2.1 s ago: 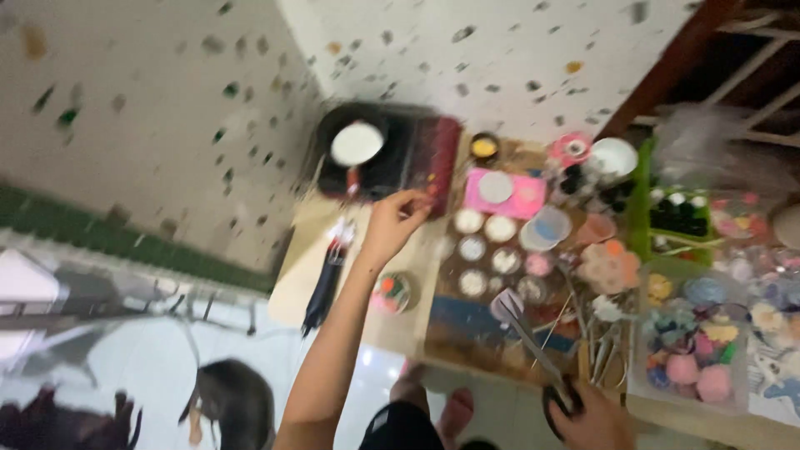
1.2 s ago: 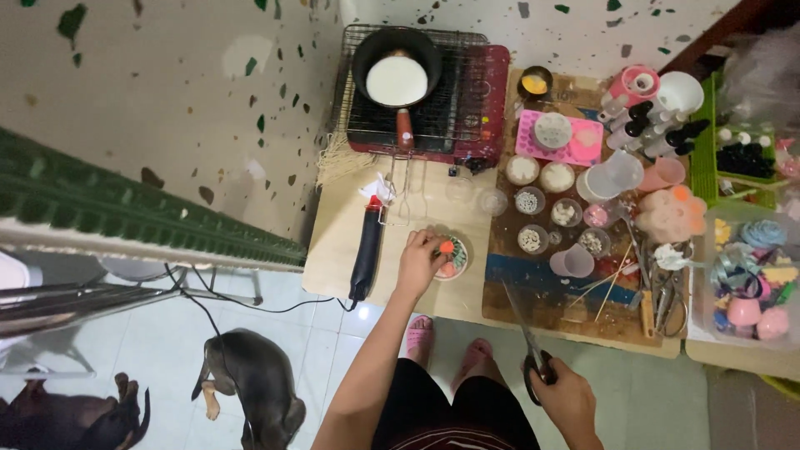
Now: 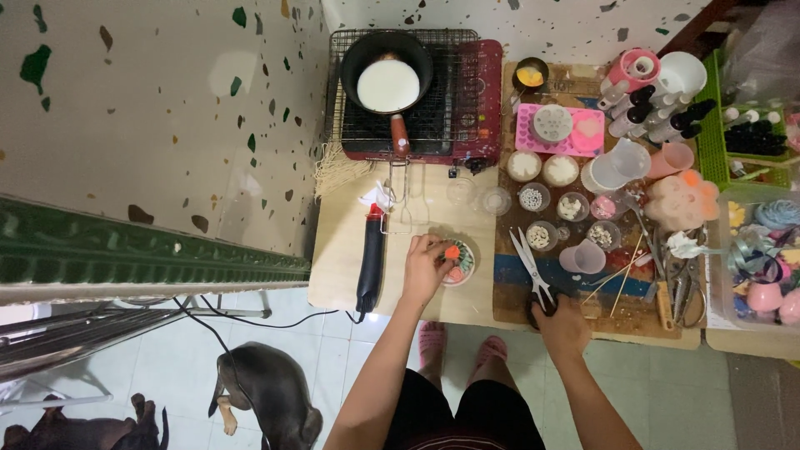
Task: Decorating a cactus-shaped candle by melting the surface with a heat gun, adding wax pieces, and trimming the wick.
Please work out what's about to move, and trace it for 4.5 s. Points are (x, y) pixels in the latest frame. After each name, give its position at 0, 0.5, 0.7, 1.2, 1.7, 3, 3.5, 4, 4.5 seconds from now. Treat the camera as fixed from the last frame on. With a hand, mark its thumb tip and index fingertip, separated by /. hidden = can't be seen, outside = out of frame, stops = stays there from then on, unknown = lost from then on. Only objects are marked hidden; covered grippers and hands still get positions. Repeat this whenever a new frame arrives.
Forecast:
black-handled scissors: (536, 280) (531, 286) (523, 302) (504, 287) (502, 285) stops
left hand: (452, 263)/(451, 242) (451, 265)/(450, 245) (450, 262)/(449, 244) (449, 240)/(453, 234) (451, 242)/(453, 239) (452, 242)/(455, 240) (451, 242)/(455, 240) (446, 241)/(452, 239) (444, 240)/(449, 237)
right hand: (535, 305)/(556, 303) (530, 310)/(554, 303) (526, 327)/(545, 308) (516, 316)/(529, 294) (514, 311)/(526, 298) (513, 311)/(527, 300) (512, 308)/(525, 296) (512, 304)/(523, 293) (513, 313)/(528, 288)

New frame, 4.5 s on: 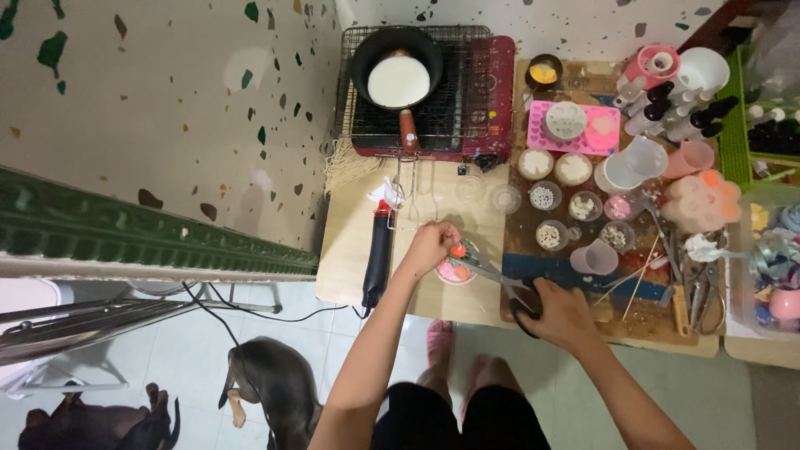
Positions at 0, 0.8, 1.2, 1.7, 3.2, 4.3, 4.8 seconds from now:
black-handled scissors: (506, 281) (517, 271) (508, 265) (504, 260) (539, 281) stops
cactus candle in a small pot: (458, 262) (446, 249) stops
left hand: (450, 242)/(456, 238) (442, 236)/(446, 230) stops
right hand: (520, 316)/(535, 291) (520, 293)/(544, 283) (532, 291)/(548, 276) (529, 287)/(549, 275) (458, 238)/(456, 226) (456, 241)/(452, 229) (454, 249)/(449, 229)

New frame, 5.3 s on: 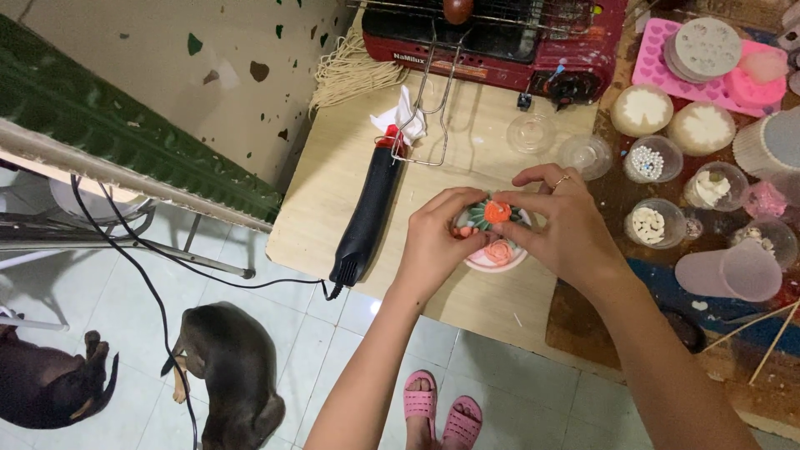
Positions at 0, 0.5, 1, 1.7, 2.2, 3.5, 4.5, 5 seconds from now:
black-handled scissors: (678, 328) (678, 328) (678, 328) (678, 328) (678, 328) (619, 304) (586, 287) (583, 287)
left hand: (492, 237)/(483, 197) (499, 231)/(493, 192) (493, 228)/(493, 196) (492, 225)/(494, 193) (501, 231)/(495, 187) (479, 212)/(485, 194) (491, 215)/(495, 206) (485, 216)/(491, 206)
right hand: (500, 233)/(496, 199) (520, 221)/(520, 196) (598, 263)/(602, 240) (653, 342)/(659, 326) (659, 357)/(675, 333) (643, 353)/(667, 316) (606, 340)/(643, 322) (600, 340)/(638, 329)

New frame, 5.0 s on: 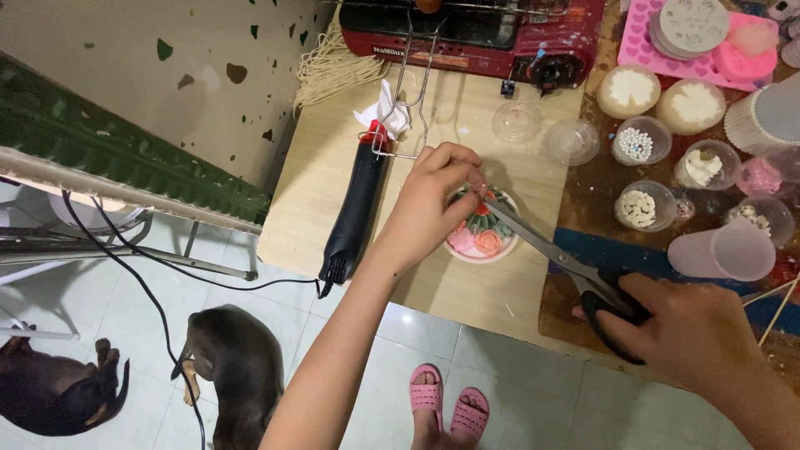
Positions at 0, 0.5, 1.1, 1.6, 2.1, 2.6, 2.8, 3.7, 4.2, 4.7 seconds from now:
black-handled scissors: (575, 267) (580, 272) (584, 273) (592, 271) (625, 287) (613, 295) stops
cactus candle in a small pot: (482, 226) (484, 227) (486, 226) (478, 198) (478, 198) (478, 198) (478, 198) (478, 198) (478, 198) (469, 219)
short piece of white wick: hidden hidden hidden (480, 182) (496, 258) (551, 251) (600, 222) hidden hidden hidden
left hand: (473, 201)/(479, 190) (475, 197)/(477, 188) (477, 196)/(479, 189) (472, 185)/(473, 180) (475, 254)/(484, 254) (536, 251)/(547, 260) (574, 224)/(586, 236) (526, 234)/(578, 244) (479, 280)/(505, 292) (457, 300)/(437, 270)
right hand: (599, 323)/(637, 310) (592, 321)/(641, 316) (603, 322)/(634, 320) (616, 319)/(643, 314) (645, 333)/(670, 302) (586, 252)/(594, 227) (638, 219)/(651, 203) outside (561, 209)/(558, 194) (493, 233)/(483, 215)

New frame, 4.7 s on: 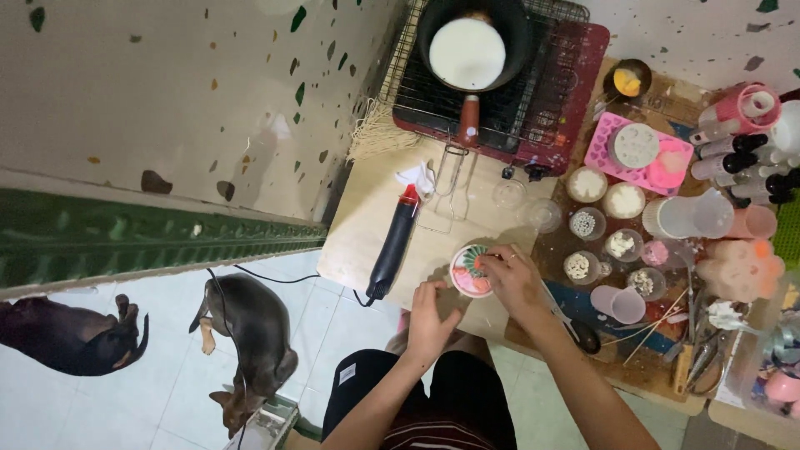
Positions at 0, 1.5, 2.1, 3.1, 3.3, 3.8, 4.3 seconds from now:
cactus candle in a small pot: (475, 270) hidden hidden outside outside outside outside
right hand: (485, 270)/(481, 258) outside unknown

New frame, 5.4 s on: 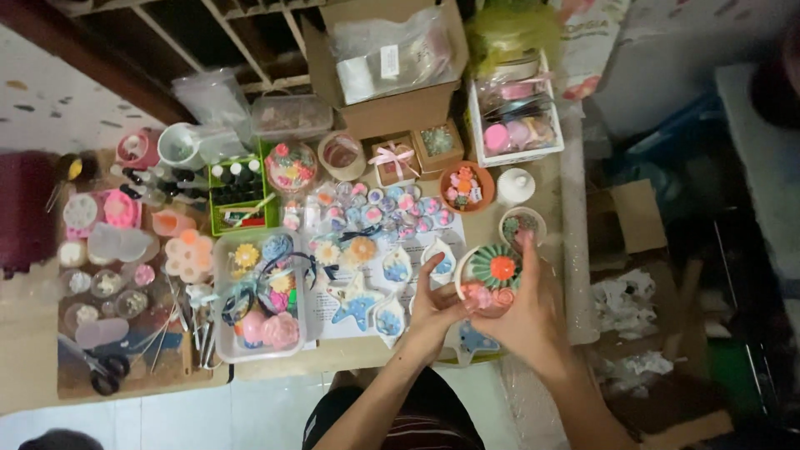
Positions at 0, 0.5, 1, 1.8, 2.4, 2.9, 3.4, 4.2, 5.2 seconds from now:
cactus candle in a small pot: (491, 280) (486, 216) (482, 224) (479, 225) (480, 234) stops
left hand: (469, 303)/(440, 257) (304, 310)/(317, 292) (293, 333)/(315, 311) (304, 334)/(326, 312) (439, 298)/(469, 286) (445, 306)/(429, 297) (431, 407)/(436, 349) (426, 386)/(440, 351) (428, 323)/(453, 344)
right hand: (470, 313)/(535, 229) (471, 235)/(506, 179) (469, 243)/(492, 194) (466, 247)/(488, 198) (450, 315)/(442, 282) (503, 340)/(471, 310) (435, 413)/(425, 353) (444, 393)/(435, 345) (444, 373)/(426, 338)

